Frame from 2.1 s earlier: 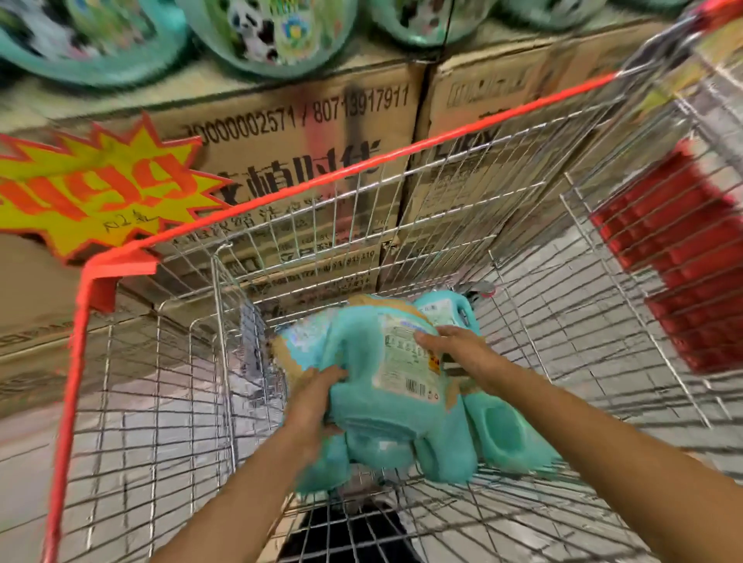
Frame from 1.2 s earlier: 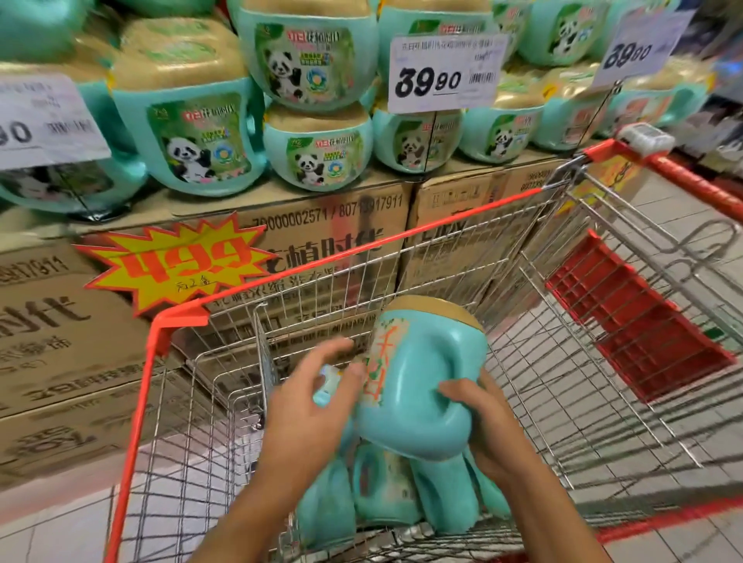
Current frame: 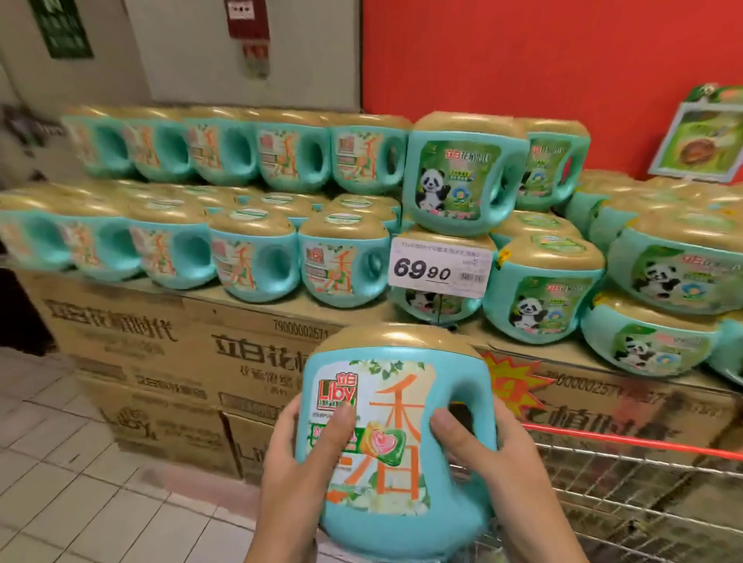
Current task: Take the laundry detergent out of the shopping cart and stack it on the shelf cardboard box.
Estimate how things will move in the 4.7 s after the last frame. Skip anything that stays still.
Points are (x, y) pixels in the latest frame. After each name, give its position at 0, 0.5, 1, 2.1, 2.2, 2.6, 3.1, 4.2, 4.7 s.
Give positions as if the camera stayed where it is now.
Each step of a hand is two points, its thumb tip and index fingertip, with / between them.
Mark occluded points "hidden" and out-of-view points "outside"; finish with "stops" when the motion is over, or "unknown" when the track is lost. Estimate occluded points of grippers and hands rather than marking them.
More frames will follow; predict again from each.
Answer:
teal detergent jug with gold lid: (397, 441) (219, 235) (283, 159) (351, 160) (351, 160) (338, 155) (338, 155) hidden hidden
left hand: (346, 412)/(329, 382) (195, 247)/(216, 223) (265, 173)/(271, 151) (345, 170)/(328, 154) (345, 168)/(323, 153) (333, 172)/(321, 156) (341, 351)/(347, 345) outside outside
right hand: (415, 428)/(432, 384) (228, 229)/(273, 217) (289, 168)/(325, 137) (359, 167)/(401, 144) (358, 166)/(400, 143) (361, 169)/(381, 158) (413, 404)/(405, 394) outside outside

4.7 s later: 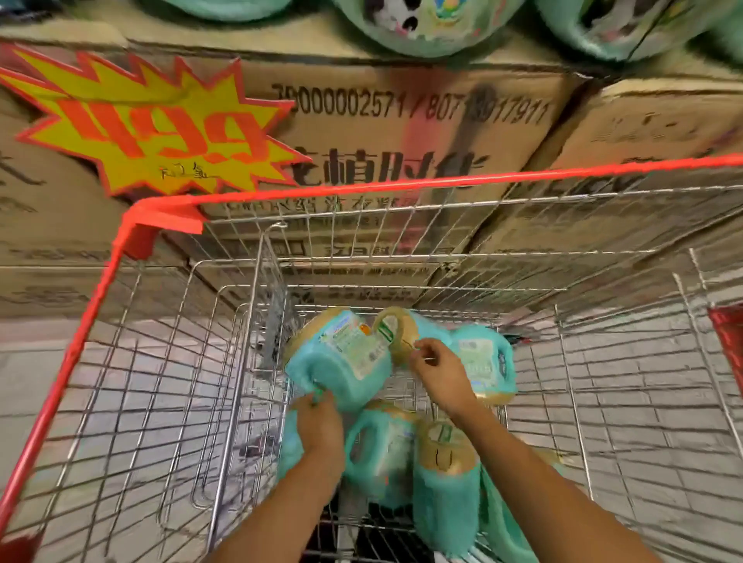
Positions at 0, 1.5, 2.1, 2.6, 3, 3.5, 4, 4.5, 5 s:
teal detergent jug with gold lid: (339, 355) (397, 390) (482, 480) (274, 482) outside outside hidden hidden hidden
left hand: (327, 395)/(329, 402) (373, 405)/(366, 377) (413, 509)/(401, 443) (161, 511)/(195, 419) outside unknown
right hand: (412, 355)/(412, 352) (411, 407)/(447, 369) (535, 520)/(490, 411) (378, 449)/(330, 400) outside outside outside unknown

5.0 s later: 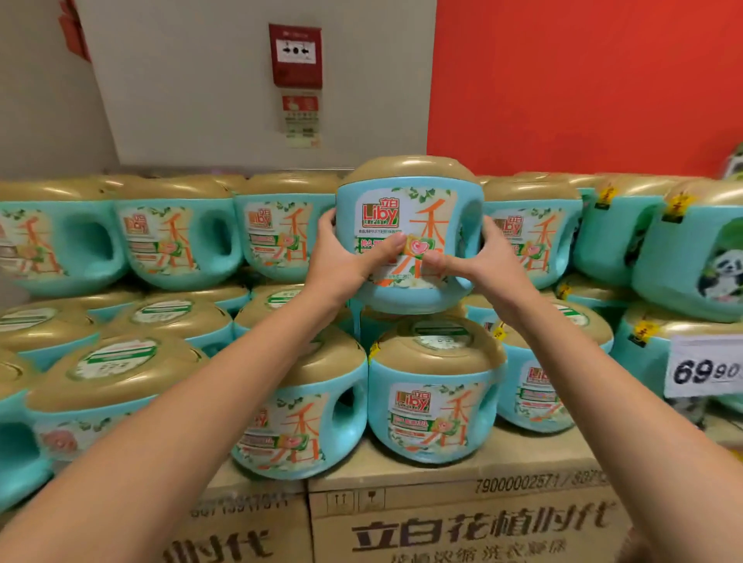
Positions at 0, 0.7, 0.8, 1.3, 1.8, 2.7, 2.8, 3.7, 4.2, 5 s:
left hand: (403, 239)/(353, 211) (405, 262)/(347, 219) (405, 267)/(349, 224) (407, 273)/(362, 237) (394, 274)/(372, 249) outside outside outside outside outside
right hand: (419, 259)/(447, 224) (419, 267)/(473, 224) (420, 267)/(473, 229) (429, 266)/(484, 229) (466, 267)/(498, 236) outside unknown

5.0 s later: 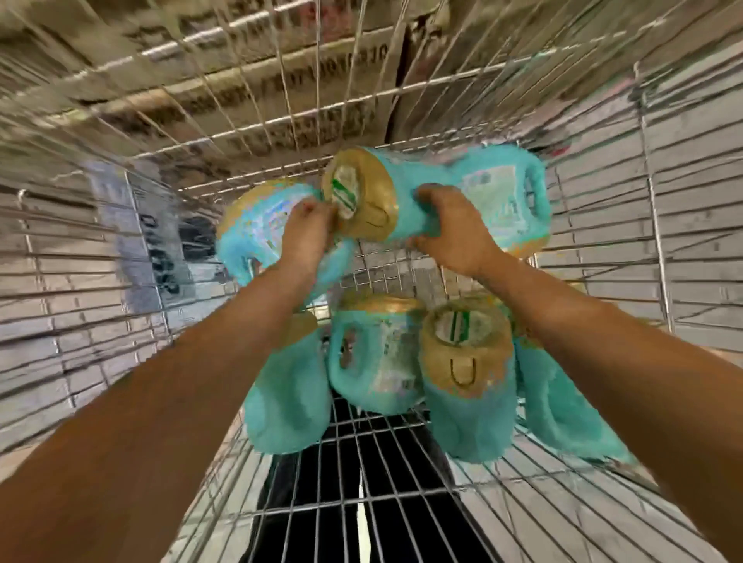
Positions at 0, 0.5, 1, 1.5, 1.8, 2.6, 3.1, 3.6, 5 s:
teal detergent jug with gold lid: (385, 195) (389, 194) (421, 279) (384, 334) (261, 475) hidden hidden hidden hidden
left hand: (335, 208)/(336, 218) (338, 201)/(343, 210) (326, 225)/(390, 246) (222, 274)/(322, 301) unknown
right hand: (411, 244)/(419, 204) (390, 232)/(412, 220) (493, 251)/(504, 281) (524, 274)/(492, 359) unknown

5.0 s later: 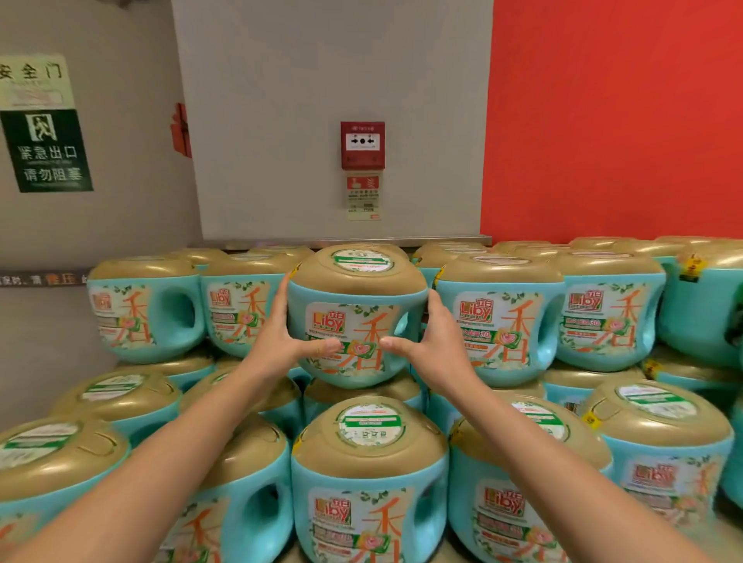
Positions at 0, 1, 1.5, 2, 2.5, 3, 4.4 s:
left hand: (343, 347)/(295, 274) (345, 338)/(306, 295) (332, 365)/(334, 348) outside unknown
right hand: (377, 340)/(410, 294) (493, 336)/(545, 295) (592, 381)/(607, 353) unknown

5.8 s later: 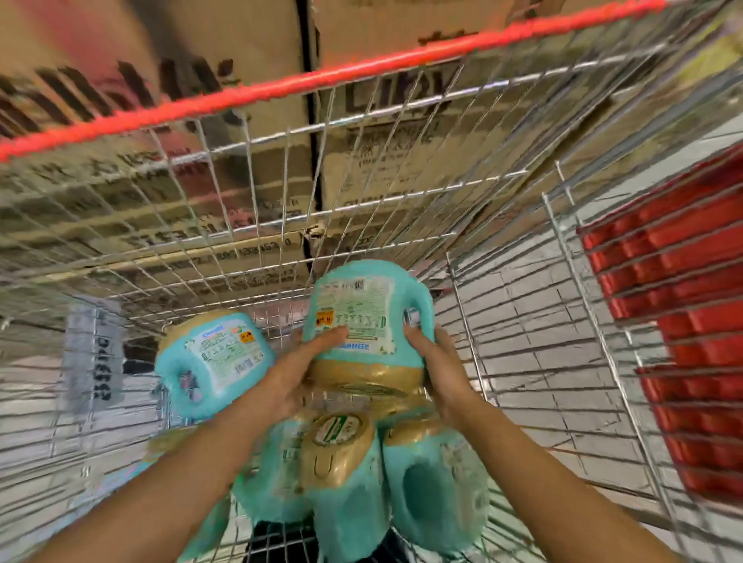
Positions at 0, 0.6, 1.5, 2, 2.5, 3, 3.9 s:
teal detergent jug with gold lid: (368, 327) (296, 345) hidden hidden hidden hidden hidden
left hand: (352, 336)/(344, 332) (190, 498)/(215, 365) unknown
right hand: (402, 330)/(405, 324) (402, 349)/(410, 327) unknown

